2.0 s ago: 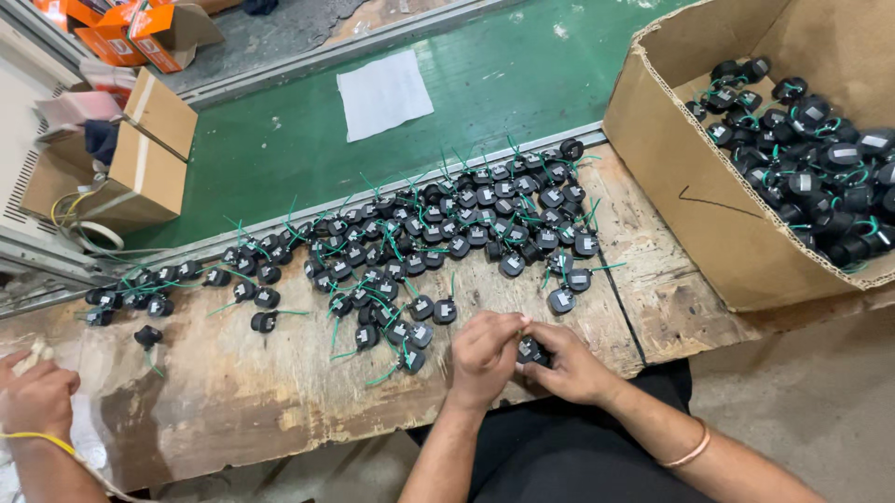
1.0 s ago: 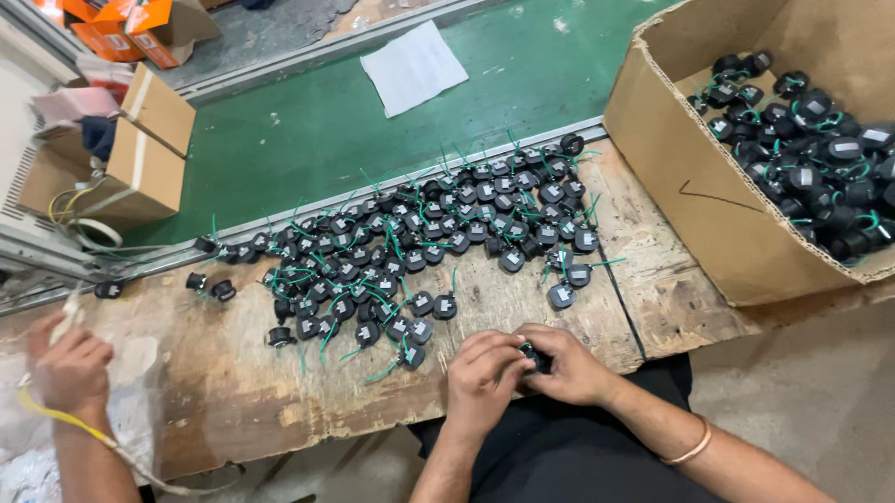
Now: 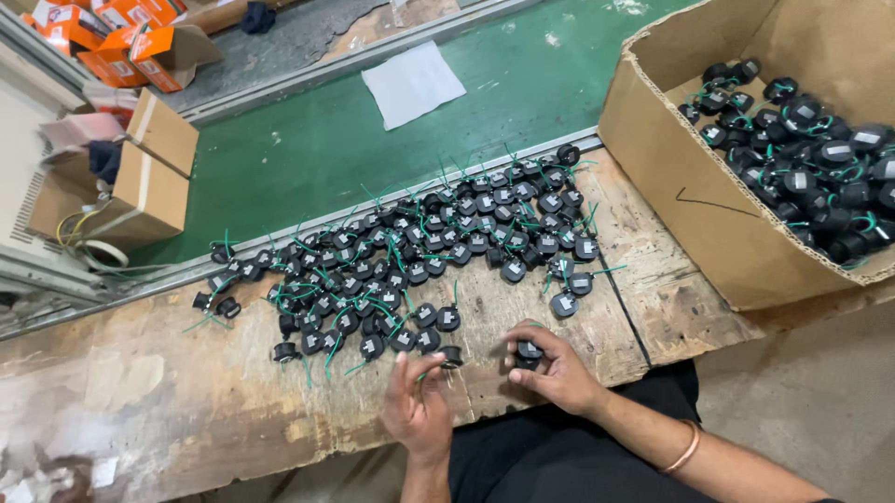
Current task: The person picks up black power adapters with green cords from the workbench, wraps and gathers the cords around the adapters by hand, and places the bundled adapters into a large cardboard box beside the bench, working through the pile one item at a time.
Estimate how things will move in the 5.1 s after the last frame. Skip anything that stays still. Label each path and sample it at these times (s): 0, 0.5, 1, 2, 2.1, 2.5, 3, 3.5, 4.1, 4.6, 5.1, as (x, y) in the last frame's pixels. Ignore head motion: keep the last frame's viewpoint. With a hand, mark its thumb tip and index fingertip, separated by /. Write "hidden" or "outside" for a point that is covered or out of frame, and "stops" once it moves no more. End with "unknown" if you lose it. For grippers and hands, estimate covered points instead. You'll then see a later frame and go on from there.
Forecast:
black adapter with green cord: (527, 355) hidden hidden (532, 376) (531, 372) (518, 362) hidden hidden hidden hidden hidden
black adapter with green cord: (449, 358) (518, 375) (551, 374) (549, 382) (550, 378) (540, 373) (542, 373) (552, 363) (561, 343) (560, 345) (560, 358)
black adapter with green cord: (403, 340) (403, 340) (403, 340) (410, 370) (408, 368) (460, 382) (516, 374) (524, 362) (537, 334) (535, 337) (534, 350)
black adapter with green cord: (428, 340) (428, 340) (428, 340) (428, 340) (428, 340) (428, 340) (428, 340) (428, 340) (414, 341) (518, 362) (515, 377)
left hand: (433, 365)/(404, 348) (495, 377)/(500, 367) (390, 368)/(375, 366) (417, 348)/(386, 325) (414, 350)/(386, 325) (456, 374)/(445, 365) (509, 385)/(503, 373) (415, 371)/(397, 352) (403, 332)/(385, 322) (502, 335)/(502, 326) (506, 357)/(487, 355)
right hand: (501, 372)/(493, 339) (498, 399)/(489, 364) (509, 395)/(524, 376) (513, 407)/(517, 388) (516, 401)/(515, 380) (500, 396)/(485, 346) (496, 398)/(488, 360) (509, 389)/(497, 365) (536, 348)/(508, 323) (521, 353)/(501, 322) (511, 373)/(499, 343)

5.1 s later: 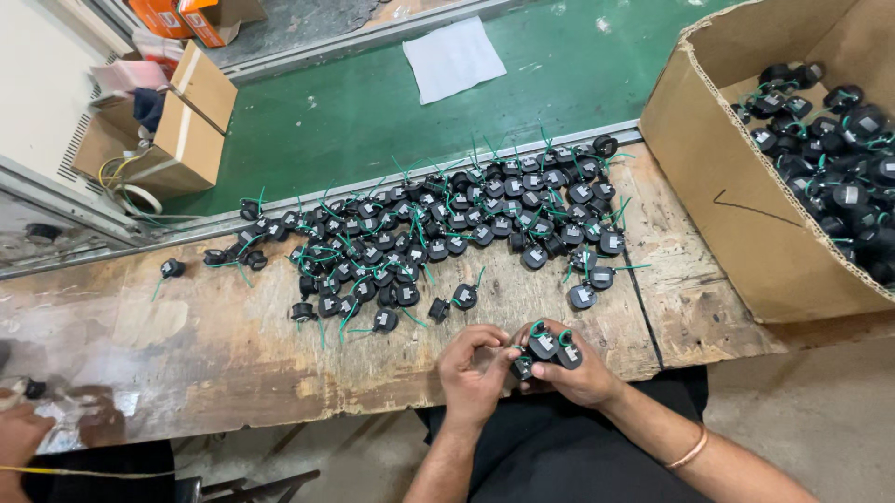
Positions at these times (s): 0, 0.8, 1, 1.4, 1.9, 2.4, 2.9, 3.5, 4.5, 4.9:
black adapter with green cord: (569, 355) (564, 339) (573, 335) (569, 356) (578, 335) (553, 350) (559, 351) (570, 342) hidden hidden
black adapter with green cord: (544, 344) (542, 322) (554, 317) (549, 339) (558, 317) (527, 323) (527, 328) (543, 314) hidden hidden
black adapter with green cord: (522, 367) (527, 347) (534, 344) (525, 365) (532, 354) (523, 358) (519, 357) (514, 356) hidden hidden
black adapter with green cord: (438, 310) (505, 318) (524, 320) (514, 338) (522, 332) hidden hidden (516, 330) hidden hidden
black adapter with green cord: (464, 296) (464, 296) (464, 296) (464, 296) (482, 314) (501, 332) (522, 352) (539, 345) hidden hidden
black adapter with green cord: (385, 320) (385, 320) (385, 320) (385, 320) (385, 320) (385, 320) (385, 320) (385, 320) (394, 329) (512, 358)
left hand: (515, 348)/(497, 343) (520, 329)/(515, 322) (518, 335)/(519, 324) (526, 348)/(503, 345) (488, 313)/(479, 283) (516, 341)/(516, 329) (515, 352)/(504, 348) (401, 339)/(387, 331) (391, 334)/(387, 321) (495, 346)/(506, 338)
right hand: (519, 364)/(510, 333) (529, 348)/(515, 299) (533, 346)/(524, 299) (523, 371)/(518, 324) (545, 333)/(524, 289) (527, 363)/(500, 294) (521, 364)/(500, 303) (540, 353)/(525, 295) (656, 267)/(665, 244) (503, 374)/(483, 327)

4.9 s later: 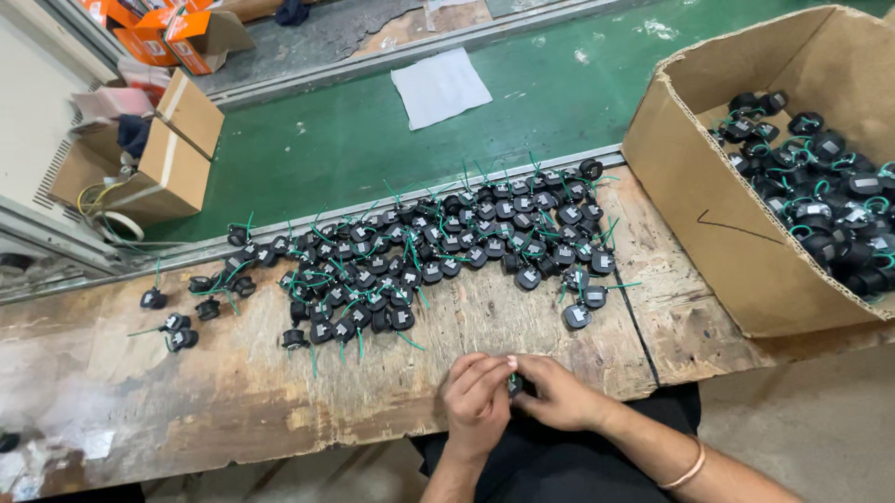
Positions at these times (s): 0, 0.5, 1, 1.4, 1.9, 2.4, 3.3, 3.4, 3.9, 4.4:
black adapter with green cord: (515, 384) (514, 399) (523, 395) (530, 383) (543, 387) hidden hidden hidden hidden hidden
black adapter with green cord: (379, 320) (379, 320) (379, 320) (386, 362) (518, 384) (529, 381) (523, 393) (525, 392) (521, 379) (543, 382)
black adapter with green cord: (401, 319) (401, 319) (401, 319) (401, 319) (401, 319) (401, 319) (524, 375) (528, 373) (525, 362) hidden
left hand: (498, 372)/(509, 364) (512, 388)/(491, 383) (393, 347)/(397, 334) (384, 350)/(384, 337) (509, 387)/(504, 376) (415, 348)/(407, 344) (523, 376)/(521, 366) (525, 369)/(525, 359) (525, 366)/(509, 365) (426, 313)/(425, 287)
right hand: (506, 401)/(485, 353) (503, 409)/(497, 382) (520, 408)/(498, 380) (515, 403)/(495, 360) (514, 407)/(500, 375) (516, 403)/(503, 373) (506, 415)/(498, 380) (508, 411)/(504, 379) (508, 394)/(500, 361) (510, 407)/(526, 383)

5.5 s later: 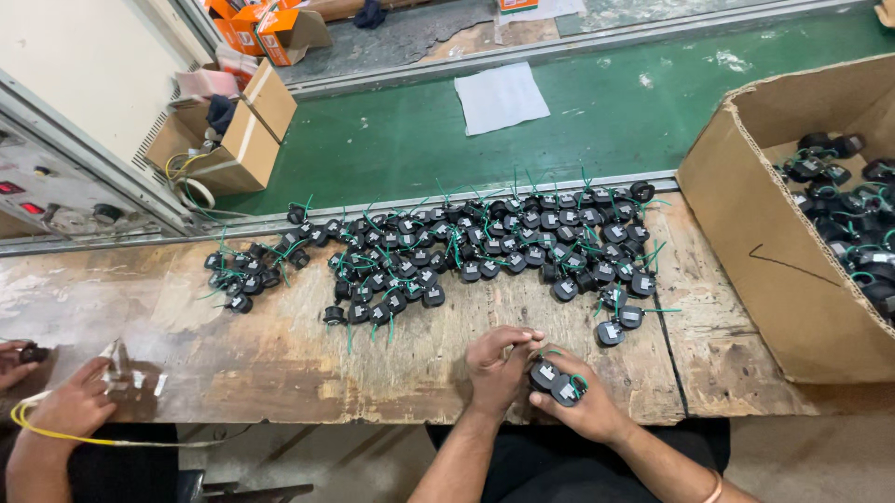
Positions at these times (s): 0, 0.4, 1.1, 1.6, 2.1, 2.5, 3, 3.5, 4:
black adapter with green cord: (566, 391) (569, 395) (610, 371) (615, 378) (591, 376) (580, 382) (586, 374) (605, 364) (612, 369)
black adapter with green cord: (545, 373) (546, 374) (584, 354) (588, 359) (565, 362) (559, 358) (560, 357) (584, 350) (590, 354)
black adapter with green cord: (432, 295) (432, 295) (459, 292) (475, 291) (569, 381) (561, 377) (573, 386) (586, 380) (586, 373)
black adapter with green cord: (334, 316) (334, 316) (334, 316) (334, 316) (334, 316) (334, 316) (334, 316) (330, 316) (380, 335)
left hand: (534, 339)/(534, 335) (548, 366)/(530, 353) (466, 290)/(456, 264) (453, 291)/(455, 282) (532, 346)/(535, 344) (538, 386)/(526, 378) (543, 370)/(533, 368) (379, 308)/(338, 298) (367, 335)/(328, 324)
right hand: (520, 396)/(525, 359) (538, 387)/(540, 350) (570, 372)/(565, 333) (581, 375)/(569, 339) (561, 381)/(542, 337) (536, 380)/(541, 350) (553, 382)/(542, 332) (581, 367)/(560, 342) (588, 370)/(565, 334)

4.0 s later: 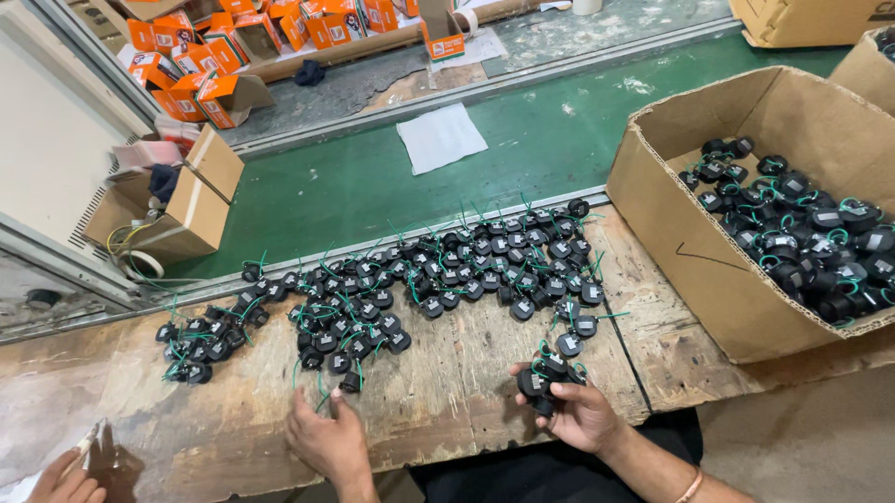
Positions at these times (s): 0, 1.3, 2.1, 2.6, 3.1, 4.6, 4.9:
black adapter with green cord: (573, 377) (559, 385) (577, 369) (571, 375) (560, 383) (548, 384) (539, 395)
black adapter with green cord: (552, 366) (547, 361) (563, 347) (557, 353) (539, 361) (529, 364) (516, 375)
black adapter with green cord: (350, 381) (514, 387) (536, 359) (530, 364) (516, 379) (505, 379) hidden
black adapter with green cord: (312, 359) (312, 359) (312, 359) (332, 392) (323, 382) (392, 389) (507, 401)
left hand: (335, 383)/(293, 378) (503, 392)/(497, 382) (330, 376)/(290, 372) (347, 372)/(321, 360) (351, 401)/(329, 367) (386, 385)/(376, 375) (500, 385)/(498, 373)
right hand: (551, 382)/(526, 351) (513, 390)/(525, 342) (549, 360)/(526, 337) (545, 376)/(533, 335) (534, 398)/(519, 349) (520, 412)/(511, 348) (518, 422)/(500, 355)

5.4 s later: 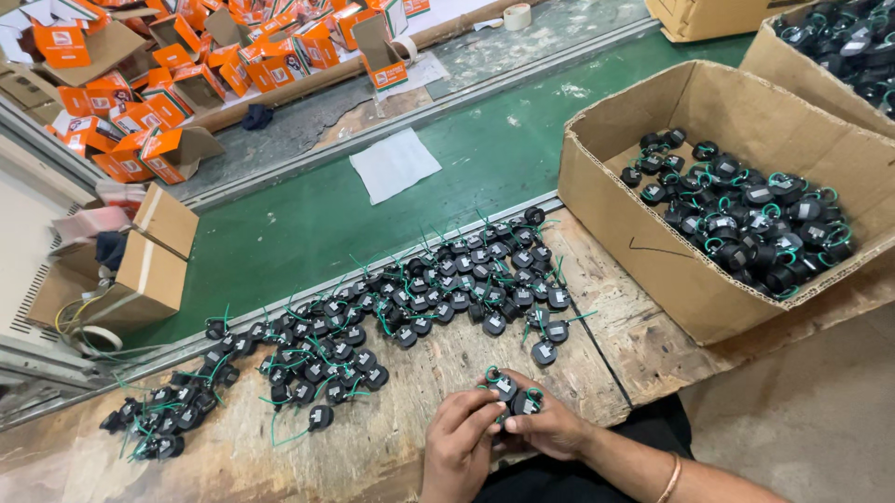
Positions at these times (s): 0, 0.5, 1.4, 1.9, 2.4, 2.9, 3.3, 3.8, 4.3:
black adapter with green cord: (527, 402) (526, 414) (664, 227) hidden hidden hidden hidden hidden hidden
black adapter with green cord: (502, 387) (503, 396) (649, 207) hidden hidden hidden hidden hidden hidden
black adapter with green cord: (320, 416) (320, 416) (320, 416) (330, 431) (492, 430) (497, 433) (499, 433) (505, 432) (503, 417)
black adapter with green cord: (501, 416) (498, 419) (626, 223) hidden hidden hidden hidden hidden hidden
black adapter with green cord: (336, 394) (336, 394) (336, 394) (336, 394) (336, 394) (336, 394) (336, 394) (341, 406) (425, 425)
left hand: (495, 421)/(496, 406) (490, 409)/(481, 405) (334, 411)/(272, 388) (314, 413)/(311, 399) (483, 422)/(480, 413) (470, 422)/(453, 413) (337, 387)/(315, 375) (366, 385)/(332, 369) (449, 397)/(431, 390)
right hand: (507, 425)/(481, 379) (492, 432)/(479, 376) (697, 216)/(651, 190) (497, 427)/(479, 370) (478, 455)/(468, 429) (487, 457)/(479, 426) (501, 447)/(477, 429) (492, 450)/(480, 439) (490, 441)/(467, 389)

